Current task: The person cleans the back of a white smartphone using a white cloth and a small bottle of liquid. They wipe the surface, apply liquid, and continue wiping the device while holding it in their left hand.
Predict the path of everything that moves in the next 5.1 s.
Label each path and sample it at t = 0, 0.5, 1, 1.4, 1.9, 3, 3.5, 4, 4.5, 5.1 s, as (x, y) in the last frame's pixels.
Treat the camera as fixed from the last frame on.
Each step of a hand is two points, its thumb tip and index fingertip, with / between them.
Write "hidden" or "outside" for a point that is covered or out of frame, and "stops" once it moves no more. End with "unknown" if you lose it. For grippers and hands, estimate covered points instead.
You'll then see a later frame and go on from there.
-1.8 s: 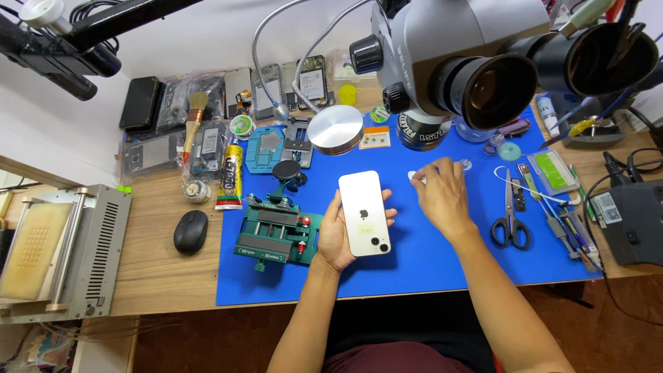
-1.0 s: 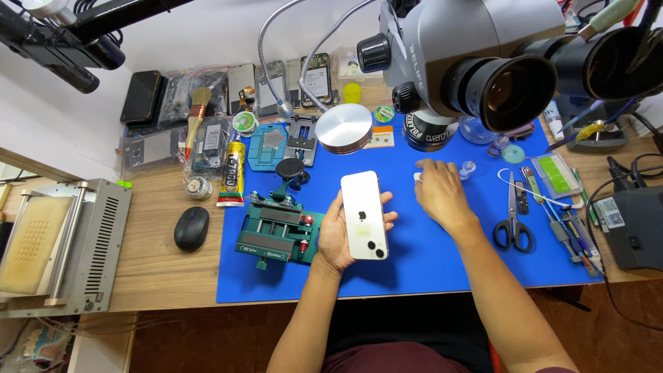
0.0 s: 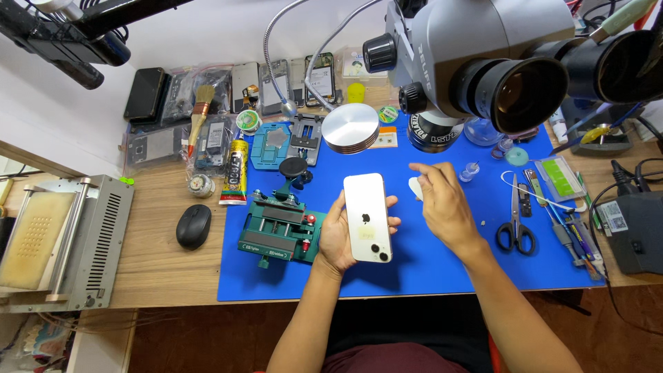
white smartphone: (367, 218) (368, 213) (366, 210) (366, 209) (366, 210) (369, 211) (370, 211) (381, 223) (367, 184) (355, 186)
flat white pry tool: (416, 188) (409, 185) (403, 177) (400, 177) (399, 178) (399, 180) (400, 177) (405, 191) (423, 192) (410, 194)
left hand: (344, 190)/(383, 188) (341, 188)/(381, 185) (340, 186)/(378, 183) (339, 185)/(375, 182) (340, 187)/(374, 184) (344, 190)/(383, 187) (346, 190)/(381, 185) (353, 193)/(398, 203) (311, 185)/(353, 167) (367, 179)/(364, 170)
right hand: (425, 175)/(413, 165) (413, 173)/(401, 172) (392, 176)/(388, 176) (383, 178)/(387, 180) (382, 178)/(387, 180) (382, 179)/(388, 181) (382, 175)/(389, 177) (390, 191)/(392, 184) (407, 190)/(412, 190) (392, 193)/(393, 191)

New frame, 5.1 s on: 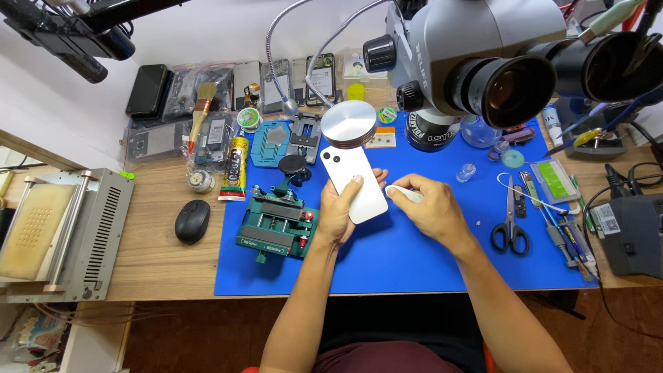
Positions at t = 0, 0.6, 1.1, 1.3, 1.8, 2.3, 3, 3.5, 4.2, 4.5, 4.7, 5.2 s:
flat white pry tool: (407, 193) (393, 190) (390, 190) (391, 189) (395, 190) (394, 196) (394, 205) (396, 209) (403, 206) (396, 205) (394, 202) (388, 207)
left hand: (365, 177)/(362, 168) (365, 178)/(363, 168) (364, 179)/(362, 173) (351, 172)/(362, 169) (329, 169)/(365, 165) (328, 170)/(364, 168) (326, 172)/(365, 170) (330, 174)/(366, 172) (319, 170)/(355, 162) stops
right hand: (390, 191)/(390, 189) (377, 187)/(385, 188) (376, 187)/(383, 186) (375, 188)/(381, 188) (377, 193)/(380, 194) (374, 201)/(381, 202) (378, 210)/(384, 214) (382, 214)/(387, 217) (387, 204)/(387, 206) (378, 204)/(382, 203) (376, 201)/(383, 203) (373, 206)/(380, 208)

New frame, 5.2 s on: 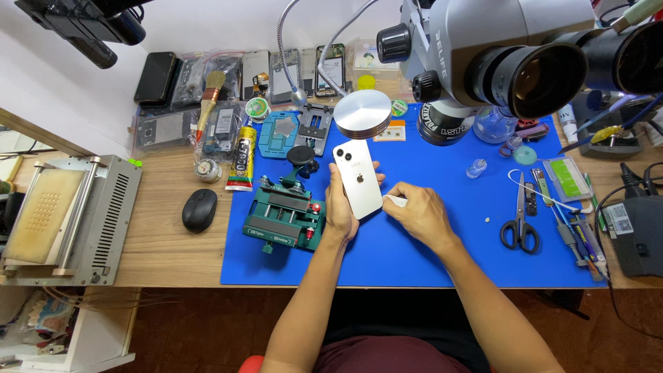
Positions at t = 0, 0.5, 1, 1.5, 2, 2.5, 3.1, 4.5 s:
white smartphone: (358, 179) (365, 181) (362, 182) (362, 184) (352, 179) (349, 177) (344, 175) (342, 176)
flat white pry tool: (397, 201) (400, 191) (399, 196) (402, 204) (423, 195) (423, 183) (418, 173) (417, 171)
small clear bottle: (477, 168) (477, 168) (477, 168) (477, 168) (477, 168) (484, 166) (407, 196) (401, 193)
left hand: (332, 165)/(366, 159) (339, 167)/(375, 164) (335, 166)/(372, 163) (334, 169)/(372, 166) (320, 166)/(356, 154) (316, 168)/(348, 150) (313, 175)/(347, 153) (307, 175)/(341, 148)
right hand: (382, 200)/(388, 202) (384, 187)/(390, 189) (382, 194)/(389, 198) (385, 209)/(393, 210) (467, 159)/(477, 146) (476, 170)/(491, 161) (398, 203)/(408, 185) (393, 198)/(398, 183)

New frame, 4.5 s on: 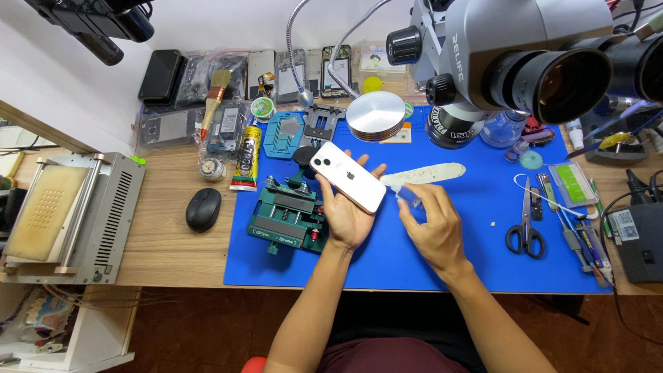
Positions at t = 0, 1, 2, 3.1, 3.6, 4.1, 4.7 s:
white smartphone: (348, 177) (358, 179) (371, 186) (384, 196) stops
flat white pry tool: (424, 174) (426, 214) (430, 216) (438, 180) (450, 172) (457, 166) (458, 161)
small clear bottle: (408, 196) (455, 180) stops
left hand: (314, 176)/(348, 150) (322, 169)/(368, 152) (338, 172)/(387, 161) (359, 176)/(405, 183) (356, 173)/(414, 179) stops
right hand: (399, 200)/(405, 186) (474, 194)/(486, 171) (400, 195)/(403, 208) (403, 167)/(410, 177) stops

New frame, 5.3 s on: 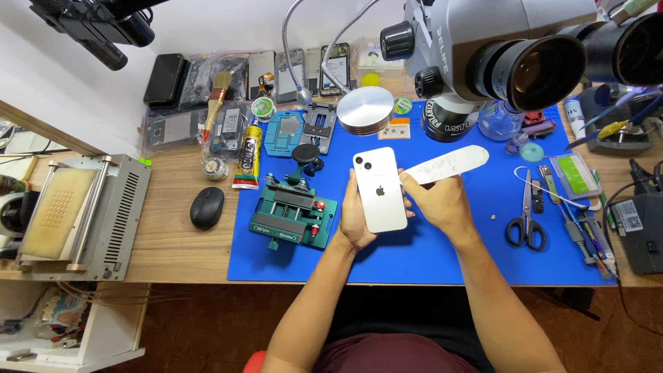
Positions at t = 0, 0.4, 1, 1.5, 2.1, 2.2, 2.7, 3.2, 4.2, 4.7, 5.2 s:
white smartphone: (380, 190) (376, 188) (374, 186) (370, 186) (359, 182) (360, 181) (378, 187) (377, 185) (362, 181) (363, 182) (357, 182)
flat white pry tool: (446, 166) (444, 177) (444, 188) (440, 209) (429, 223) (440, 220) (450, 218) (480, 209) (432, 211) (425, 213) (435, 206)
left hand: (349, 168)/(403, 169) (347, 166)/(392, 160) (344, 167)/(393, 163) (339, 168)/(385, 163) (325, 173)/(369, 157) (325, 172)/(369, 156) (351, 167)/(392, 161) (341, 166)/(397, 162) (328, 172)/(374, 154) (332, 175)/(375, 156) (326, 185)/(369, 159)
right hand: (393, 176)/(414, 175) (394, 189)/(416, 187) (393, 197)/(411, 197) (396, 203)/(403, 208) (394, 210)/(396, 215) (405, 201)/(404, 209) (384, 211)/(379, 220) (442, 180)/(443, 185) (400, 196)/(398, 200) (396, 195)/(394, 201) (394, 197)/(395, 201)

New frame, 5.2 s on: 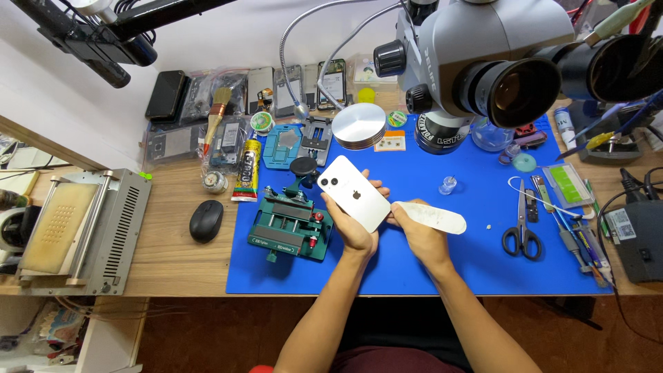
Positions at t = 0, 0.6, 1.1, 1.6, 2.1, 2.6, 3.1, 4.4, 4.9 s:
white smartphone: (354, 194) (356, 195) (360, 199) (355, 198) (361, 198) (354, 212) (349, 208) (360, 207) (363, 209)
flat white pry tool: (431, 217) (437, 214) (436, 211) (431, 214) (441, 204) (434, 195) (425, 195) (443, 291) (443, 291)
left hand: (323, 196)/(365, 171) (327, 207)/(363, 171) (332, 215)/(366, 175) (331, 218)/(361, 175) (374, 205)/(360, 171) (381, 207)/(366, 188) (374, 202)/(355, 183) (367, 199)/(377, 184) (371, 198)/(384, 189)
right hand: (391, 208)/(391, 212) (391, 197)/(396, 201) (388, 199)/(394, 203) (381, 207)/(388, 205) (397, 193)/(400, 196) (385, 195)/(395, 201) (384, 192)/(394, 202) (421, 211)/(414, 199) (394, 201)/(397, 212)

